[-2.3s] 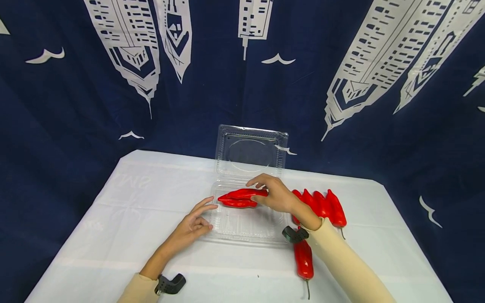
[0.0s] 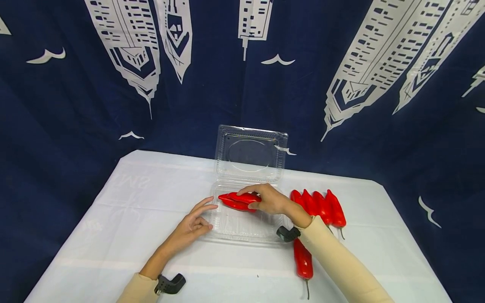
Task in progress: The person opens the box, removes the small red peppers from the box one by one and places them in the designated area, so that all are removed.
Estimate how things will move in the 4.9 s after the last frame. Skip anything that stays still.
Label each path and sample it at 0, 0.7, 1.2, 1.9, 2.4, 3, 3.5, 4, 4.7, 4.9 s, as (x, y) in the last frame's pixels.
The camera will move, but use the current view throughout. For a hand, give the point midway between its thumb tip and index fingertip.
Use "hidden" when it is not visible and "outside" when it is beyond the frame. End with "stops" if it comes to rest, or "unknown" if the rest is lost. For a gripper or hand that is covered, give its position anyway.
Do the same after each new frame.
small red pepper: (247, 198) (249, 199) (251, 197) (259, 199) (269, 201) (291, 208) (304, 220) (315, 231) (322, 243) (323, 247)
right hand: (248, 201) (248, 202) (249, 198) (255, 198) (263, 198) (286, 205) (298, 211) (309, 219) (316, 230) (317, 232)

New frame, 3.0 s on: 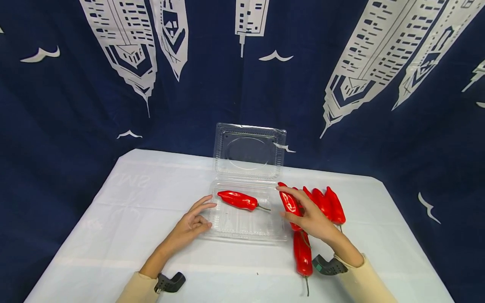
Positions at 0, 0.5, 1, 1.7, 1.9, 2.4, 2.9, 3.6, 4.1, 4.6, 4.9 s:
small red pepper: (290, 205) (303, 218) (314, 228) (322, 241) (322, 244) (324, 251) (322, 252) stops
right hand: (285, 202) (297, 209) (308, 216) (316, 228) (316, 230) (319, 235) (318, 237) stops

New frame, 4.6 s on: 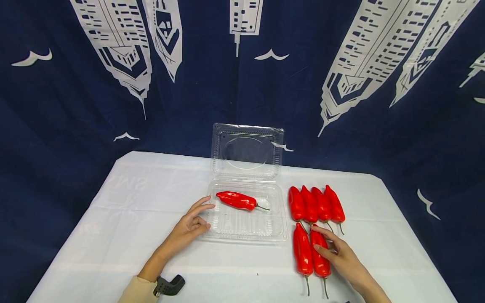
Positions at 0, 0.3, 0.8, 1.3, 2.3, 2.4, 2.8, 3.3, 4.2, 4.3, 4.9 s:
right hand: (316, 237) (316, 238) (316, 238) (318, 239) (321, 236) (322, 236) (322, 234) (320, 231) (312, 223) (310, 222) (296, 211)

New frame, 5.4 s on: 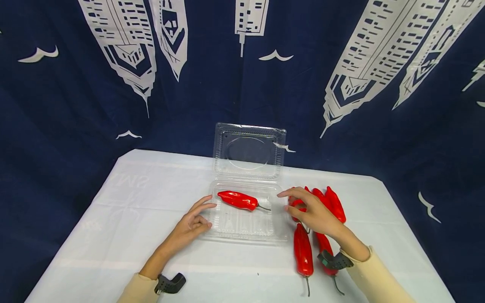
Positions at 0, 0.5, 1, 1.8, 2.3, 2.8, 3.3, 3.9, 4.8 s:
right hand: (287, 204) (277, 199) (264, 198) (244, 196) (238, 197) (240, 202) (241, 207) stops

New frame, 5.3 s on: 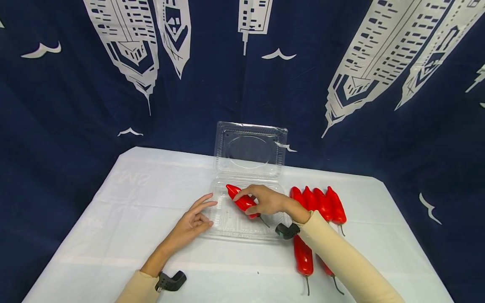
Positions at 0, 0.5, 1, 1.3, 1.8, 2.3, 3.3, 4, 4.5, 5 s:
small red pepper: (244, 201) (247, 200) (255, 198) (256, 199) (262, 197) (269, 197) (288, 203) (313, 212) (326, 221) (333, 228)
right hand: (245, 207) (249, 206) (255, 203) (257, 203) (263, 202) (268, 200) (289, 205) (314, 213) (326, 221) (333, 228)

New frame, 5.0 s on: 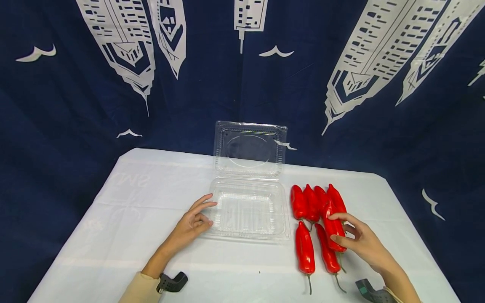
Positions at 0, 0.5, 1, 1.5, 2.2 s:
small red pepper: (334, 226) (342, 238) (344, 244) (343, 246) (340, 250)
right hand: (334, 227) (340, 237) (342, 242) (342, 244) (340, 250)

